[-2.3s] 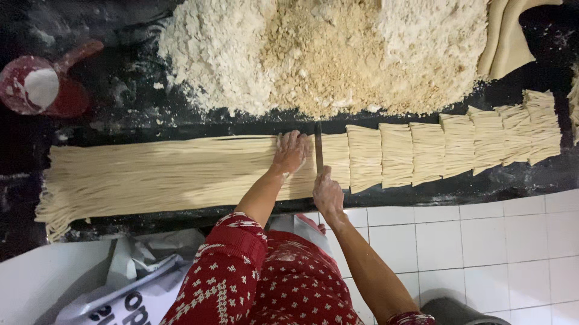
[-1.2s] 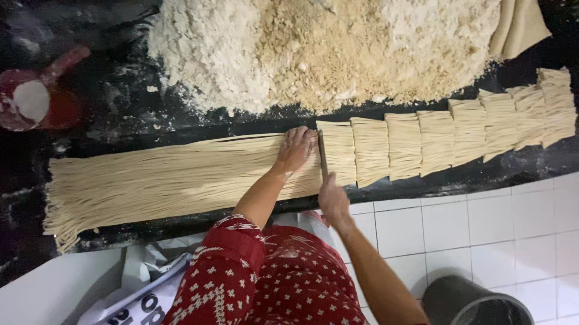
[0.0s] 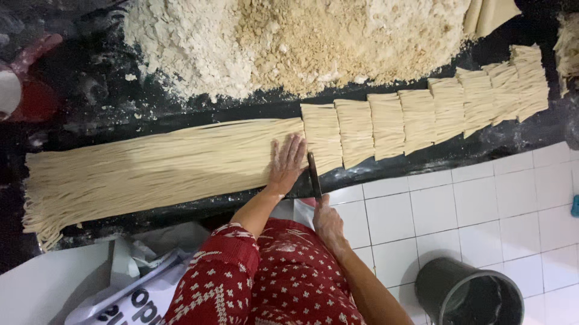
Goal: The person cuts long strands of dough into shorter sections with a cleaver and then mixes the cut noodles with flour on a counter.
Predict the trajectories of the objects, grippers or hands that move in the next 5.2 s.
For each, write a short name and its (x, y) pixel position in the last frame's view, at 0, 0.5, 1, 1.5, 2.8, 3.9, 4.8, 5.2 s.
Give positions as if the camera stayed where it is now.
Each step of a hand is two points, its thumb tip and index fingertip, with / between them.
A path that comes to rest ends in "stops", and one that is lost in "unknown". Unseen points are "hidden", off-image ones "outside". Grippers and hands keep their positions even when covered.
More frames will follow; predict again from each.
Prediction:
metal cleaver: (314, 177) (309, 181) (270, 136) (271, 135) (275, 172) (239, 149) (235, 137) (239, 149)
left hand: (305, 168)/(305, 142) (282, 158)/(275, 133) (265, 139)/(262, 123) (262, 138)/(261, 127) (261, 184)/(261, 154) (228, 139)/(225, 124) (222, 145)/(220, 128) (229, 151)/(226, 127)
right hand: (317, 206)/(322, 200) (315, 211)/(317, 208) (271, 165)/(277, 158) (273, 163)/(282, 156) (277, 199)/(282, 198) (245, 176)/(250, 171) (236, 168)/(244, 159) (240, 177)/(251, 167)

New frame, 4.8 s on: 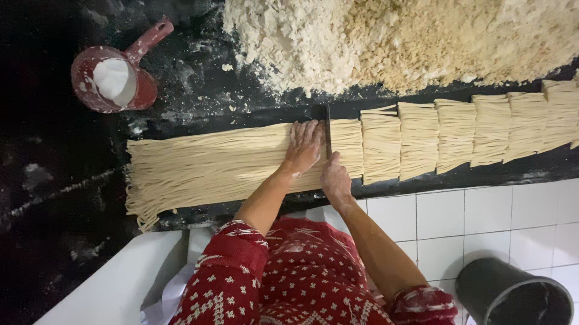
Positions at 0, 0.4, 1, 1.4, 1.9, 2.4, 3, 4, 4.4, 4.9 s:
metal cleaver: (328, 134) (331, 146) (331, 164) (328, 176) (334, 219) (293, 142) (296, 139) (297, 153) (298, 184) (297, 207)
left hand: (320, 143)/(321, 126) (319, 147)/(320, 123) (320, 168)/(323, 146) (321, 187)/(325, 165) (318, 181)/(315, 152) (283, 142)/(281, 128) (282, 145)/(282, 135) (283, 146)/(282, 132) (288, 199)/(287, 173) (281, 183)/(281, 163)
right hand: (328, 166)/(334, 157) (332, 176)/(340, 165) (331, 195)/(337, 188) (327, 206)/(332, 204) (332, 249)/(338, 247) (294, 176)/(298, 170) (295, 171)/(306, 162) (296, 183)/(308, 172) (298, 214)/(303, 214) (298, 239)/(304, 237)

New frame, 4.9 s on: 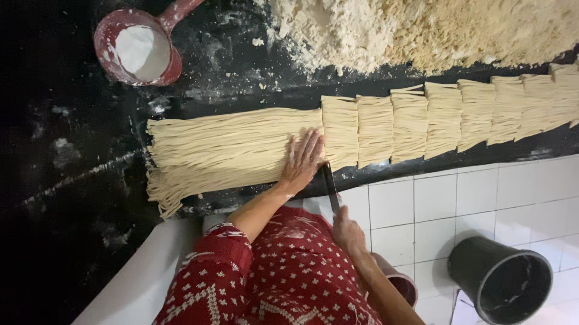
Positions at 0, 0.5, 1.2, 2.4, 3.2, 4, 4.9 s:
metal cleaver: (330, 188) (295, 136) (292, 126) (295, 143) (297, 177) (253, 127) (257, 127)
left hand: (319, 162)/(324, 141) (281, 130)/(277, 110) (281, 138)/(281, 116) (280, 142)/(280, 122) (282, 167)/(284, 146) (243, 133)/(239, 118) (241, 135)/(239, 122)
right hand: (334, 218)/(339, 217) (299, 171)/(302, 166) (294, 159)/(299, 155) (296, 178)/(304, 172) (302, 208)/(306, 203) (254, 163)/(263, 152) (257, 163)/(268, 148)

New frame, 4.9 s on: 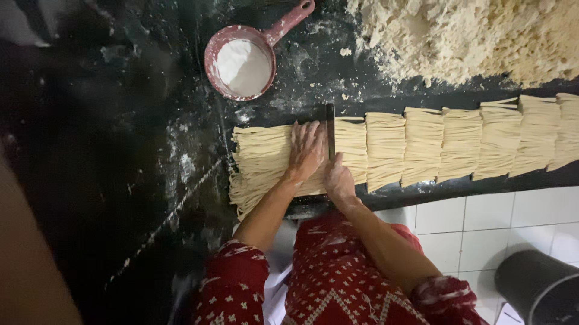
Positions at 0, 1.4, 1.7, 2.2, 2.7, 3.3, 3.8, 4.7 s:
metal cleaver: (331, 132) (332, 165) (334, 177) (335, 188) (344, 195) (294, 142) (294, 143) (291, 136)
left hand: (322, 142)/(322, 129) (318, 187)/(328, 172) (326, 182)/(326, 162) (324, 186)/(330, 159) (313, 172)/(316, 149) (280, 149)/(281, 131) (284, 149)/(284, 133) (284, 146)/(284, 132)
right hand: (330, 168)/(341, 154) (329, 200)/(339, 192) (333, 210)/(340, 204) (335, 224)/(341, 216) (343, 233)/(349, 229) (293, 176)/(304, 160) (295, 177)/(304, 160) (292, 171)/(301, 154)

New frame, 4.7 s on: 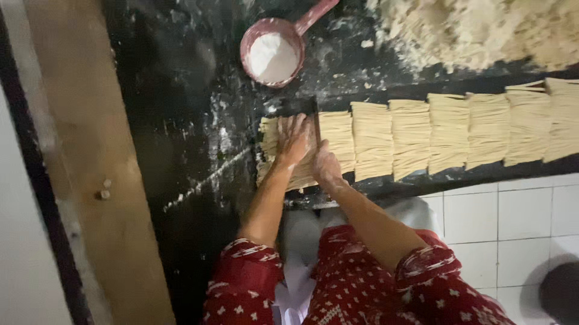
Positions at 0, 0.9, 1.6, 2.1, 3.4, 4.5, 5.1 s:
metal cleaver: (316, 124) (321, 157) (320, 163) (321, 164) (285, 132) (281, 130) (283, 150)
left hand: (309, 132)/(308, 119) (309, 172)/(307, 152) (313, 177)/(310, 152) (312, 172)/(310, 146) (275, 134)/(277, 120) (275, 134)/(274, 123) (275, 143)/(274, 130)
right hand: (317, 157)/(325, 141) (320, 192)/(331, 178) (320, 199)/(330, 184) (322, 208)/(327, 191) (283, 172)/(294, 151) (283, 162)/(290, 147) (284, 180)/(291, 165)

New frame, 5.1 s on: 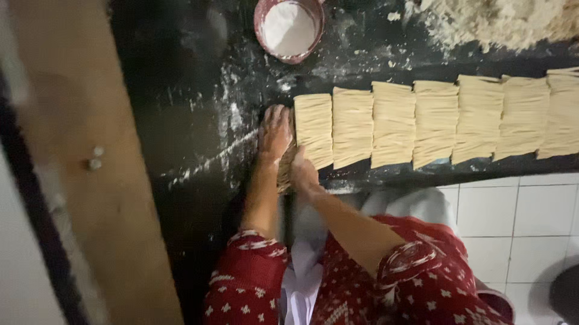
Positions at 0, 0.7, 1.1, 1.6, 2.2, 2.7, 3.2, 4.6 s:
metal cleaver: (294, 131) (294, 146) (299, 147) (297, 152) (297, 163) (414, 114) (502, 116) (515, 114)
bunch of ragged noodle ends: (284, 169) (284, 169) (284, 169) (284, 169) (284, 169) (307, 127) (332, 121) (329, 122)
left hand: (286, 124)/(285, 110) (284, 128)/(280, 113) (288, 153)/(287, 136) (284, 152)/(284, 136) (291, 148)/(280, 123) (294, 139)/(296, 117) (293, 140)/(293, 125) (293, 138)/(293, 125)
right hand: (294, 163)/(302, 147) (292, 190)/(301, 167) (298, 187)/(308, 165) (301, 194)/(310, 172) (303, 199)/(311, 177) (407, 165)/(407, 154) (470, 155)/(476, 149) (479, 146)/(485, 150)

